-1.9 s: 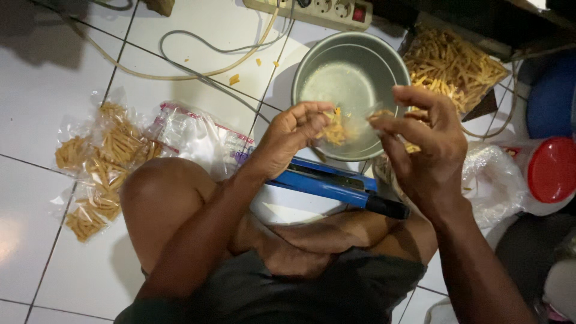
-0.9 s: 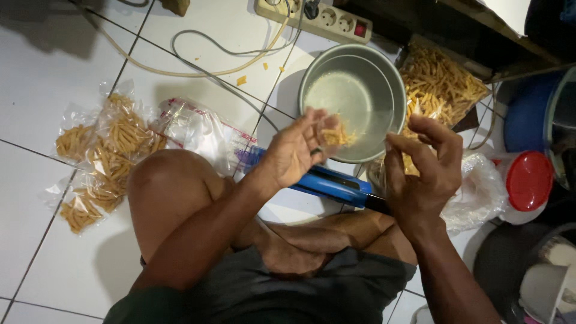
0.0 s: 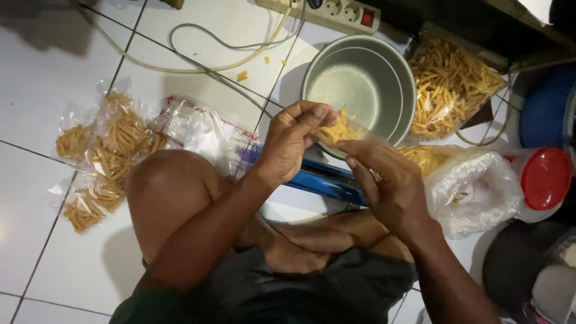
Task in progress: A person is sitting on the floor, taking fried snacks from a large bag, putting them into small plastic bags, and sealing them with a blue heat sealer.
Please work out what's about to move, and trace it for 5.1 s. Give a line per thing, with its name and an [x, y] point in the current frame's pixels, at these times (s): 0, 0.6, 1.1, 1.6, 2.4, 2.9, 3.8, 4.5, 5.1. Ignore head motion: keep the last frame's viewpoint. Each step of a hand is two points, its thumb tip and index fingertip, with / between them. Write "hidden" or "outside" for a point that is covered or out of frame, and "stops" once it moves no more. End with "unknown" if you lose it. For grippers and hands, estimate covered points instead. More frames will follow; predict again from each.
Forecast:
small clear plastic bag of snack sticks: [342, 131] [336, 123] [336, 119] [339, 126] [329, 116] [335, 121] [337, 126] [327, 120] [328, 118]
left hand: [323, 109]/[328, 111] [313, 105]/[315, 105] [312, 100]/[316, 103] [316, 110]/[317, 108] [306, 98]/[311, 101] [309, 102]/[313, 103] [317, 108]/[317, 107] [299, 96]/[302, 96] [307, 104]/[308, 102]
right hand: [350, 161]/[341, 146] [419, 97]/[406, 101] [355, 135]/[361, 133] [381, 134]/[393, 125] [345, 137]/[348, 124] [380, 112]/[383, 109] [374, 139]/[386, 120] [359, 130]/[359, 124] [400, 144]/[403, 140]

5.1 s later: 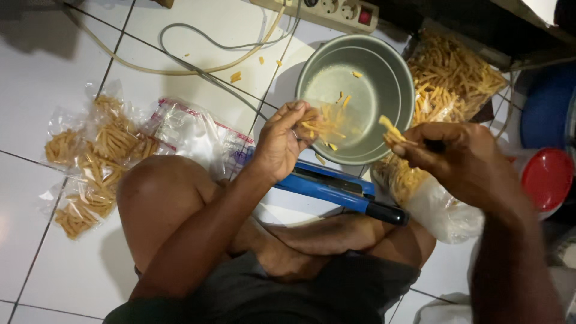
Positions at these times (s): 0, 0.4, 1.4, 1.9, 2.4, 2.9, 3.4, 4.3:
small clear plastic bag of snack sticks: [324, 122] [329, 135] [323, 124] [324, 124] [328, 124] [327, 127] [330, 118] [320, 115]
pinch of yellow snack sticks: [392, 131] [372, 142] hidden hidden hidden hidden hidden hidden
left hand: [302, 108]/[303, 106] [311, 115]/[313, 114] [295, 103]/[298, 106] [297, 103]/[298, 106] [301, 109]/[301, 106] [304, 111]/[307, 112] [308, 111]/[314, 109] [295, 97]/[297, 97]
right hand: [397, 152]/[401, 147] [377, 155]/[393, 166] [355, 89]/[355, 88] [346, 120]/[349, 115] [388, 148]/[395, 142] [363, 152]/[359, 119] [354, 133]/[357, 124] [336, 128]/[324, 110]

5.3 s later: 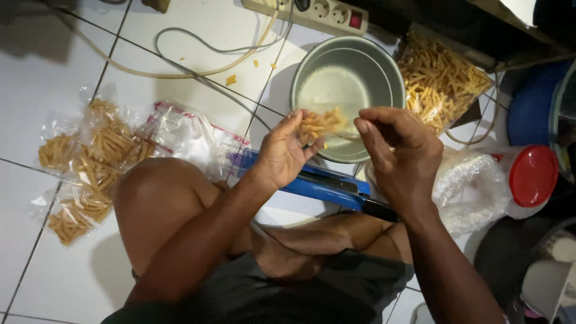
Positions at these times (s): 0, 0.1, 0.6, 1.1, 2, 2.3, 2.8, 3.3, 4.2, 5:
small clear plastic bag of snack sticks: [326, 124] [323, 125] [312, 109] [316, 114] [328, 118] [326, 111] [320, 112] [327, 120] [332, 120] [321, 119]
left hand: [300, 113]/[305, 116] [302, 113]/[307, 115] [287, 89]/[292, 92] [294, 96]/[300, 99] [301, 109]/[303, 109] [294, 94]/[300, 98] [292, 96]/[296, 100] [301, 107]/[302, 108] [308, 114]/[325, 105] [297, 100]/[300, 102]
right hand: [360, 122]/[362, 116] [366, 126]/[361, 116] [351, 129]/[348, 120] [320, 131]/[323, 124] [369, 111]/[378, 110] [368, 98]/[365, 96] [326, 131]/[328, 125] [363, 132]/[371, 130] [354, 126]/[358, 125] [349, 123]/[344, 109]

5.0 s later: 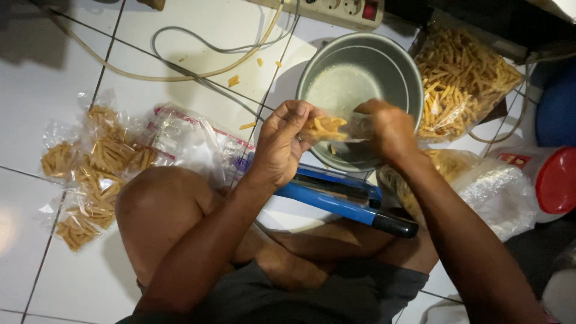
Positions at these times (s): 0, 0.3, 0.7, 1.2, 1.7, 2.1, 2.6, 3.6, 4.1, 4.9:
small clear plastic bag of snack sticks: [330, 127] [331, 133] [333, 125] [324, 120] [318, 115] [318, 116] [318, 119] [319, 122] [322, 124] [329, 131]
left hand: [304, 107]/[307, 108] [309, 113]/[310, 115] [308, 111]/[309, 116] [297, 103]/[301, 107] [290, 98]/[294, 100] [289, 99]/[293, 104] [293, 102]/[296, 105] [293, 103]/[298, 106] [298, 106]/[303, 109] [309, 115]/[311, 117]
right hand: [361, 126]/[356, 111] [370, 131]/[379, 124] [361, 146]/[357, 145] [332, 136]/[330, 131] [345, 127]/[350, 115] [315, 125]/[314, 112] [323, 132]/[314, 124] [329, 128]/[325, 111] [330, 125]/[335, 118] [367, 127]/[371, 124]

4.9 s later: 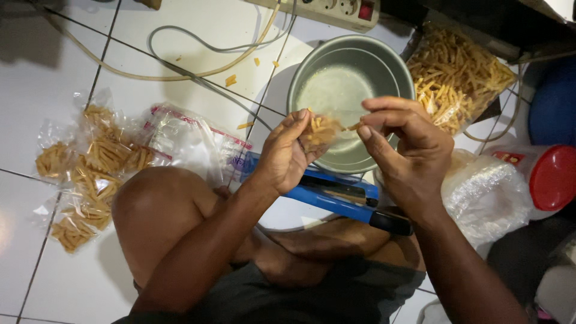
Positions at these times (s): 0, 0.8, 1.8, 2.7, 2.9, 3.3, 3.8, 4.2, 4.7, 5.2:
small clear plastic bag of snack sticks: [324, 130] [314, 116] [444, 281] [413, 292] [402, 283] [394, 307] [401, 322] [388, 311] [384, 311] [364, 302]
left hand: [304, 114]/[306, 117] [289, 97]/[294, 102] [363, 254]/[363, 183] [415, 314]/[422, 265] [409, 310]/[417, 269] [394, 323]/[409, 277] outside/[404, 298] [384, 320]/[397, 297] [378, 319]/[391, 289] [348, 285]/[367, 277]
right hand: [362, 125]/[365, 122] [352, 87]/[353, 82] [487, 307]/[480, 306] outside outside/[413, 311] outside/[438, 323] outside [397, 320]/[393, 309] [389, 316]/[385, 310] [366, 303]/[376, 306]

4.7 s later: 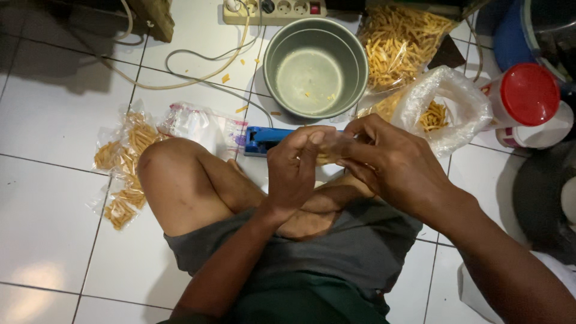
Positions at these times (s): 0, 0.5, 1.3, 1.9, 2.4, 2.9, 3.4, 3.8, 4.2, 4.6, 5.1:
small clear plastic bag of snack sticks: [331, 148] [323, 158] [310, 174] [306, 159] [302, 157] stops
blue heat sealer: [304, 144] [304, 144] [304, 144] [304, 144] [301, 132] [302, 139] [302, 142] [301, 142] [302, 141] [299, 131] [301, 137]
left hand: [316, 135]/[333, 130] [302, 137]/[317, 133] [303, 160]/[302, 161] [310, 163]/[303, 161] [309, 156]/[303, 157] [308, 157]/[303, 160] [306, 161]/[299, 166] [307, 159]/[301, 161] [307, 160]/[301, 160] [310, 157]/[304, 157] [310, 157]/[304, 164]
right hand: [344, 161]/[334, 150] [330, 166]/[336, 163] [323, 164]/[323, 165] [315, 151]/[317, 152] [344, 127]/[350, 118] [335, 120]/[345, 135] [333, 125]/[342, 137] [335, 127]/[345, 138] [336, 126]/[344, 136] [336, 113]/[345, 116] [335, 120]/[344, 125]

